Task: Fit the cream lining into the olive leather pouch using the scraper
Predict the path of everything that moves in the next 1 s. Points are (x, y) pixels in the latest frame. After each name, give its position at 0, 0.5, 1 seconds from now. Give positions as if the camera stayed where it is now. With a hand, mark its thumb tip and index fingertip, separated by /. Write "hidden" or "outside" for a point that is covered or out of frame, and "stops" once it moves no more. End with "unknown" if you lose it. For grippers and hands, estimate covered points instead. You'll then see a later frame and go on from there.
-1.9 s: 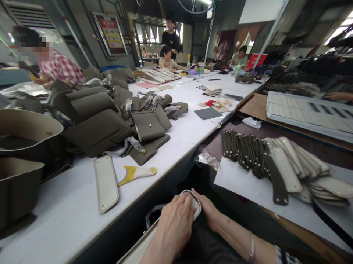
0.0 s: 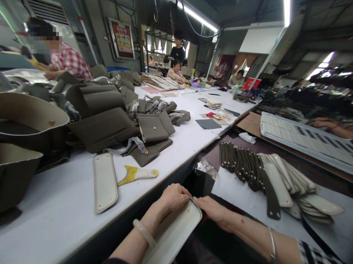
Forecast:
olive leather pouch with cream lining: (175, 233) (190, 211) (185, 203)
left hand: (186, 199)/(193, 199) (186, 201)/(194, 201) (182, 206)/(191, 200)
right hand: (192, 195)/(195, 214) (188, 206)/(193, 213) (188, 206)/(191, 212)

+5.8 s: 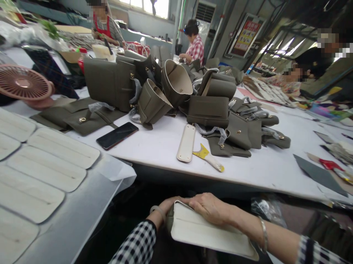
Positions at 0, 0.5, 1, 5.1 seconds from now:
olive leather pouch with cream lining: (207, 235) (208, 233) (211, 231) (225, 231)
right hand: (190, 203)/(184, 209) (186, 204)/(176, 205) (186, 204)/(175, 200) outside/(253, 260)

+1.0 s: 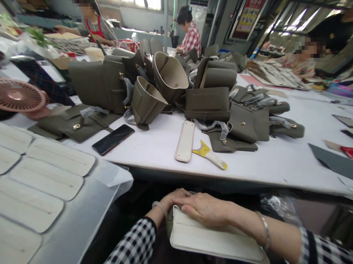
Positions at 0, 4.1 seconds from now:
olive leather pouch with cream lining: (211, 238) (227, 237)
right hand: (184, 209)/(172, 204) outside

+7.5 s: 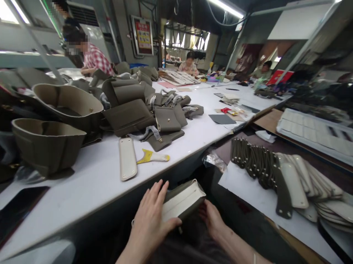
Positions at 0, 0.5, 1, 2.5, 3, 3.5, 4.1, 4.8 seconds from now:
olive leather pouch with cream lining: (175, 209) (183, 203) (184, 201) (182, 202) (181, 203) (182, 201) stops
yellow scraper with white handle: (152, 157) (152, 157) (152, 157) hidden hidden hidden (215, 209) (214, 207)
left hand: (174, 218)/(166, 184) (184, 217)/(181, 175) (186, 220)/(180, 176) (211, 169)/(213, 193) (212, 175)/(209, 195) (202, 195)/(206, 195) (205, 194)/(210, 189) (203, 193)/(211, 186)

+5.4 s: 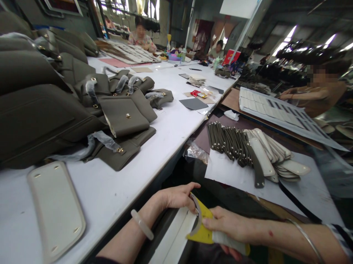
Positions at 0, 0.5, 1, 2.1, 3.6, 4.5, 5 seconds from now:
olive leather pouch with cream lining: (174, 237) (172, 238) (167, 251) (173, 255) (178, 246) (182, 232) (185, 232)
yellow scraper with white handle: (211, 229) (210, 230) (196, 237) (203, 206) hidden (190, 190) (191, 191)
left hand: (197, 217)/(201, 188) (195, 215)/(201, 186) (193, 210)/(198, 183) (189, 205)/(189, 197) (187, 205)/(190, 209) (184, 202)/(167, 184) (186, 203)/(182, 187)
right hand: (202, 220)/(206, 235) (201, 220)/(205, 234) (191, 221)/(191, 244) (197, 208)/(191, 201) unknown

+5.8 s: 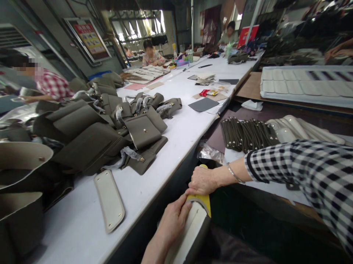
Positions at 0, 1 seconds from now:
olive leather pouch with cream lining: (189, 233) (184, 240)
left hand: (191, 202)/(194, 192) (190, 205)/(196, 201)
right hand: (187, 192)/(196, 189) (201, 182)/(194, 192)

